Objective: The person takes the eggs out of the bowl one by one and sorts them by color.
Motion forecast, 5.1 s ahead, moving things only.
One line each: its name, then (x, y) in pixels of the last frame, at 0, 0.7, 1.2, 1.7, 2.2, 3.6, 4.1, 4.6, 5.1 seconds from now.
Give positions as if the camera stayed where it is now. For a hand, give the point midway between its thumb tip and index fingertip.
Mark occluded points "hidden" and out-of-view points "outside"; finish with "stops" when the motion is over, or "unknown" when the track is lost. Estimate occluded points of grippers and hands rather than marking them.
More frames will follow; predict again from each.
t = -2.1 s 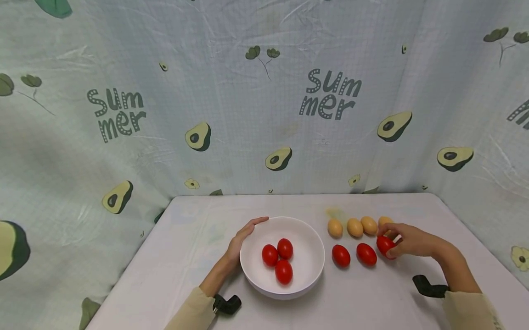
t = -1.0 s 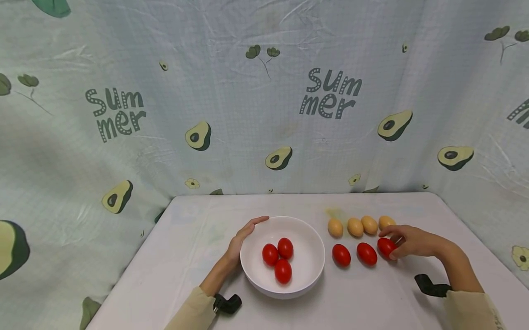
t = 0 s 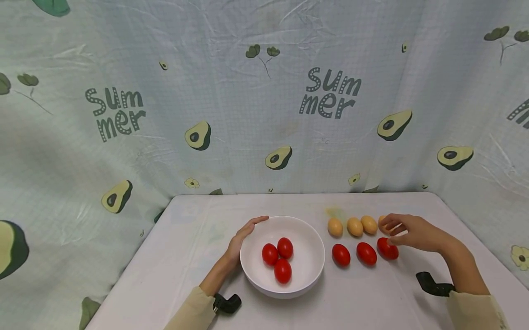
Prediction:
red egg: (269, 255) (269, 255) (269, 255) (269, 255) (269, 255) (267, 259) (267, 260) (267, 248) (279, 235)
right hand: (379, 235) (352, 223) (334, 225) (304, 222) (277, 225) (260, 263) (262, 265) (261, 254) (270, 241)

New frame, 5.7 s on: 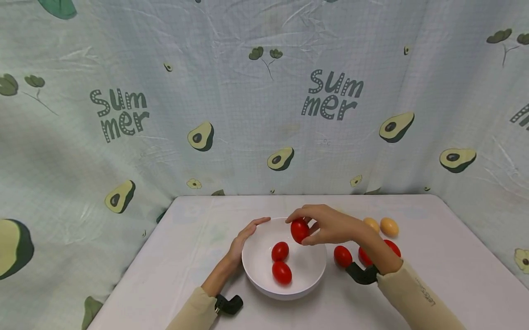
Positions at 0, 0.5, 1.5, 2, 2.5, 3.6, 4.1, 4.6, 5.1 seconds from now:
red egg: (300, 231) (325, 227) (377, 227) (399, 232) (414, 242) (413, 251) stops
right hand: (290, 234) (317, 228) (369, 226) (389, 231) (407, 240) (408, 248) (408, 247) (404, 233) (379, 218)

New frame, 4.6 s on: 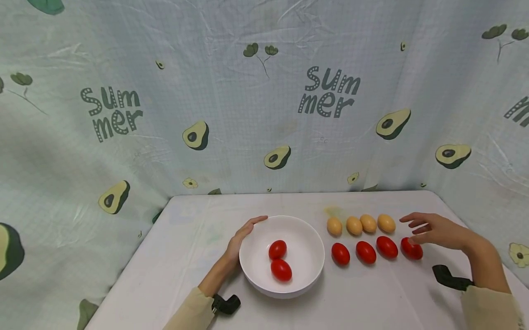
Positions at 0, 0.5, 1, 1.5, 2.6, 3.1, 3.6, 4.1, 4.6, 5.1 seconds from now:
right hand: (401, 231) (376, 216) (351, 212) (334, 217) (272, 235) (267, 244) (266, 252) (269, 256) (271, 257) (270, 247)

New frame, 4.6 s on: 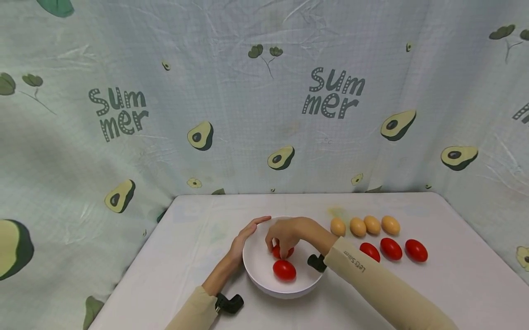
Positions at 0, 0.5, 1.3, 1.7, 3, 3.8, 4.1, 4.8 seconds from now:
red egg: (283, 250) (282, 242) (294, 227) (311, 225) (395, 223) (427, 232) (433, 238) (438, 247)
right hand: (274, 257) (274, 248) (285, 232) (298, 229) (382, 225) (417, 230) (425, 236) (429, 246)

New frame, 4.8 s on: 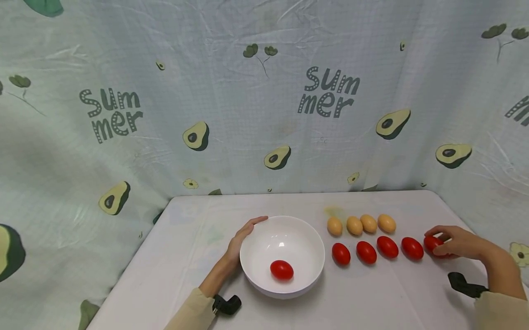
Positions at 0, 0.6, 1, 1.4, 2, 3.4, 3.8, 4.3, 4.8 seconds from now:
right hand: (425, 243) (425, 244) (426, 241) (420, 230) (379, 218) (286, 226) (269, 246) (271, 264) (271, 269)

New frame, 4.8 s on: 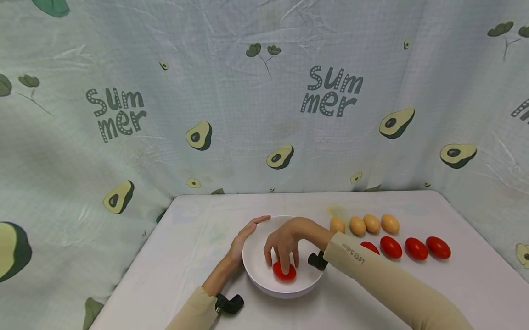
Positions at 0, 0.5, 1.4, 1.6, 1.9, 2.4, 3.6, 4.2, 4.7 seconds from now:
red egg: (284, 270) (284, 270) (292, 252) (293, 245) (298, 237) (324, 230) (389, 224) (409, 223) (418, 224)
right hand: (274, 269) (275, 270) (284, 252) (285, 247) (291, 240) (316, 231) (380, 221) (401, 218) (409, 220)

